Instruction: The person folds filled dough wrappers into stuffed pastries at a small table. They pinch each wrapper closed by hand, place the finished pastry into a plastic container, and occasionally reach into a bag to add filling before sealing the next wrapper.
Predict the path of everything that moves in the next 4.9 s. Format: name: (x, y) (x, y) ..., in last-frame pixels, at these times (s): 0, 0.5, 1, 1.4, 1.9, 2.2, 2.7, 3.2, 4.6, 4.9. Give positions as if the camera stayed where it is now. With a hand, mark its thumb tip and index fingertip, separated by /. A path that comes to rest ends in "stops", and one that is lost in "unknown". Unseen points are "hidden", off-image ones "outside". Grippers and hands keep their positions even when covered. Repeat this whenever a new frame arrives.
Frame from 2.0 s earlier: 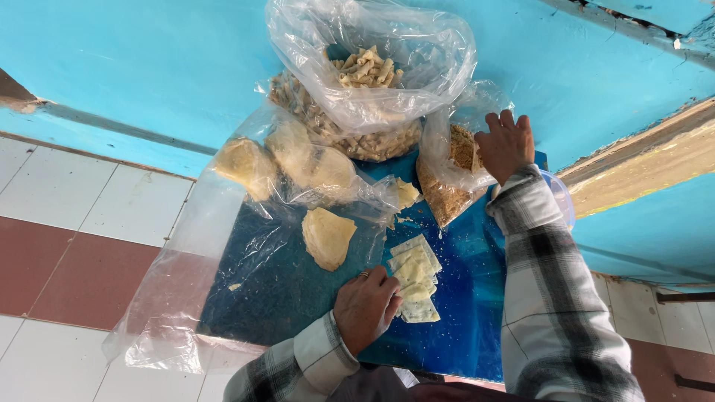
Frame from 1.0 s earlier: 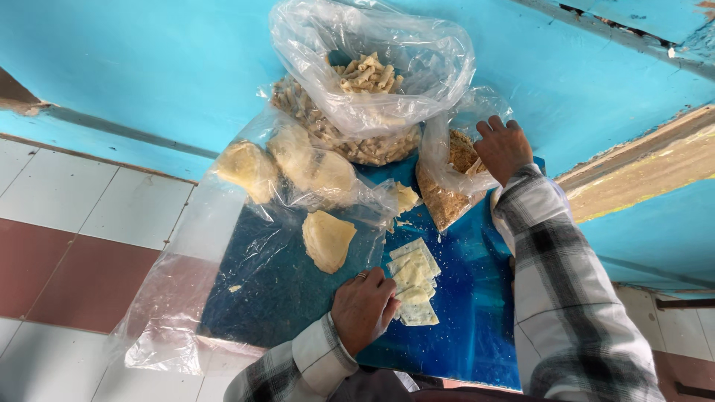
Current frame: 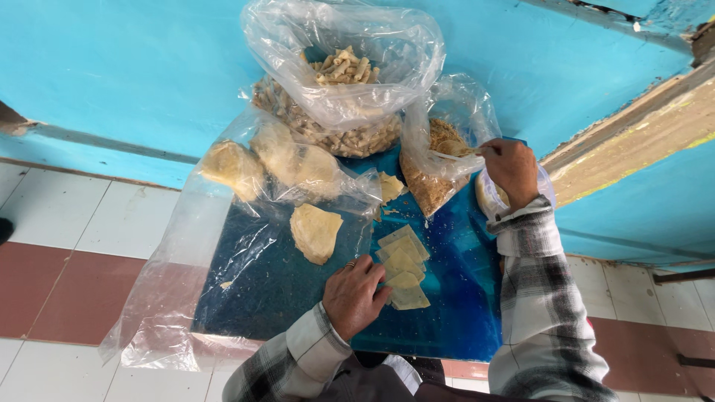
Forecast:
small plastic spoon: (460, 159) (461, 177) (417, 287) (425, 296) (465, 228) (448, 129) stops
left hand: (389, 292)/(377, 282) (386, 295)/(376, 286) (392, 296)/(385, 281) (401, 302)/(399, 276) (381, 303)/(376, 291) (380, 301)/(374, 292) (391, 303)/(386, 296) (396, 306)/(396, 294) (394, 288)/(392, 278) (395, 294)/(393, 288)
right hand: (486, 148)/(483, 147) (498, 187)/(491, 186) (450, 297)/(446, 287) (450, 313)/(442, 297) (505, 254)/(500, 242) (478, 171)/(483, 144) (423, 309)/(430, 301) (423, 308)/(432, 298) (403, 304)/(407, 291) (402, 288)/(406, 283)

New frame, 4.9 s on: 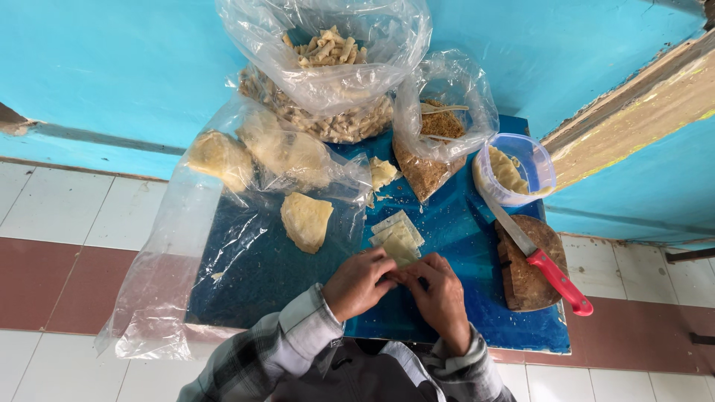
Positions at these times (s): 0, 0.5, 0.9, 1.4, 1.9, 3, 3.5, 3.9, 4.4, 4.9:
thin dough wrapper: (398, 275) (397, 279) (397, 282) (398, 280) (399, 273) (364, 38) hidden hidden hidden hidden
left hand: (393, 281)/(390, 274) (396, 280)/(390, 278) (393, 288)/(390, 282) (393, 292)/(396, 279) (393, 286)/(395, 270) (381, 263)/(371, 249) (384, 267)/(374, 257) (380, 266)/(374, 259) stops
right hand: (400, 275)/(404, 269) (405, 288)/(406, 281) (404, 285)/(406, 278) (405, 287)/(406, 277) (409, 281)/(408, 267) (400, 17)/outside (500, 110)/(501, 107) (457, 113)/(456, 109) (453, 106)/(456, 95) (463, 115)/(463, 115)

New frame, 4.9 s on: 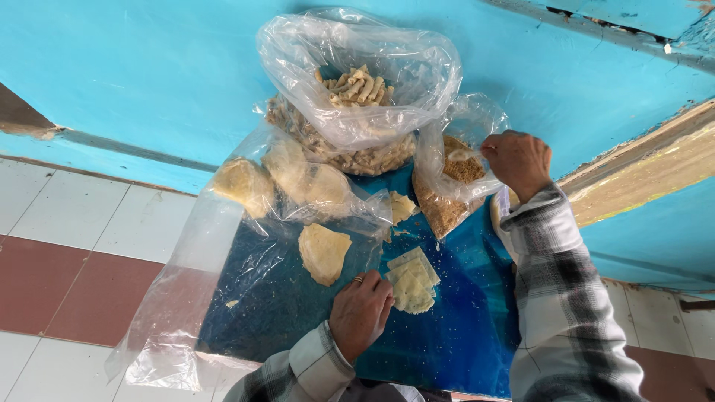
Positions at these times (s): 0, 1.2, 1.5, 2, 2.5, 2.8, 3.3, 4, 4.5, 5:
small plastic spoon: (468, 154) (428, 291) (426, 299) (422, 299) (428, 301) (425, 303) (432, 308) (428, 299) (483, 242) (475, 157)
left hand: (393, 301)/(387, 296) (392, 297)/(387, 284) (390, 295)/(387, 284) (391, 296)/(386, 285) (390, 299)/(386, 287) (390, 298)/(387, 287) (390, 298)/(387, 285) (392, 298)/(389, 286) (393, 297)/(391, 286) (404, 300)/(406, 291)
right hand: (483, 151)/(482, 152) (452, 292)/(450, 286) (448, 302)/(445, 294) (449, 307)/(444, 298) (457, 309)/(454, 302) (453, 311)/(450, 304) (466, 314)/(463, 307) (455, 304)/(453, 297) (516, 258)/(515, 261) (446, 286)/(446, 288)

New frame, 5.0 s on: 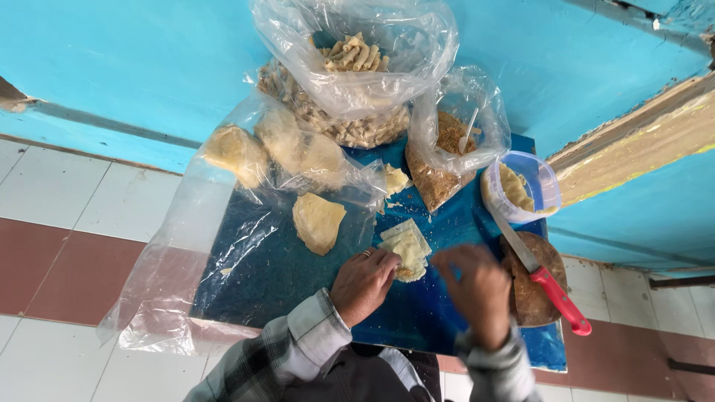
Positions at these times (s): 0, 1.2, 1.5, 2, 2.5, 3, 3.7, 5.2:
thin dough wrapper: (409, 268) (400, 258) (399, 255) (400, 258) (397, 255) (400, 254) (400, 250) (408, 227)
left hand: (395, 272)/(397, 263) (392, 261)/(394, 259) (391, 255)/(388, 251) (393, 267)/(390, 260) (392, 247)/(388, 241) (393, 249)/(387, 250) (395, 252)/(390, 245) (411, 229)/(399, 230)
right hand: (436, 257)/(437, 259) (405, 268)/(404, 262) (399, 256)/(406, 251) (401, 259)/(407, 255) (402, 262)/(405, 254) (405, 259)/(407, 253) (402, 249)/(407, 245) (418, 235)/(417, 221)

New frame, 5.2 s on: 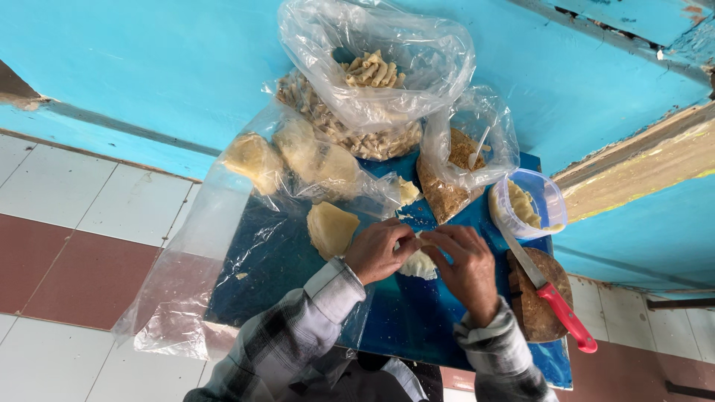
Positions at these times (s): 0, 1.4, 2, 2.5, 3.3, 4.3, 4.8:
small plastic spoon: (479, 147) (479, 147) (479, 147) (479, 147) (471, 162) (463, 160) (489, 159)
left hand: (419, 241)/(407, 242) (401, 255)/(401, 251) (400, 255)/(400, 250) (402, 254)/(402, 249) (393, 261)/(401, 253) stops
right hand: (426, 248)/(426, 234) (517, 212)/(524, 195) (458, 259)/(429, 232) (491, 144)/(494, 128) (472, 156)/(472, 157) (473, 148)/(468, 156) (502, 155)/(499, 154)

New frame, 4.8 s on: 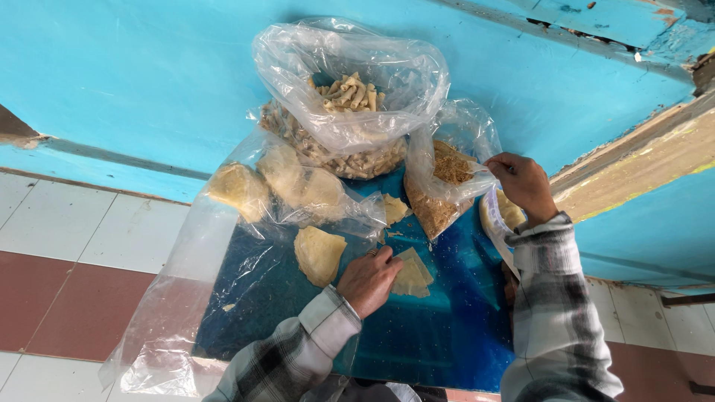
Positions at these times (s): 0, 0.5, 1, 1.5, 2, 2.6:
small plastic spoon: (478, 169) (428, 271) (416, 276) (417, 281) (417, 276) (477, 165)
left hand: (391, 278)/(395, 270) (398, 288)/(398, 265) (404, 287)/(400, 267) (403, 287)/(398, 270) (395, 279)/(395, 265) (388, 271)/(383, 265)
right hand: (491, 164)/(489, 162) (445, 269)/(443, 267) (432, 283)/(428, 274) (437, 286)/(430, 276) (435, 281)/(431, 273) (495, 169)/(496, 167)

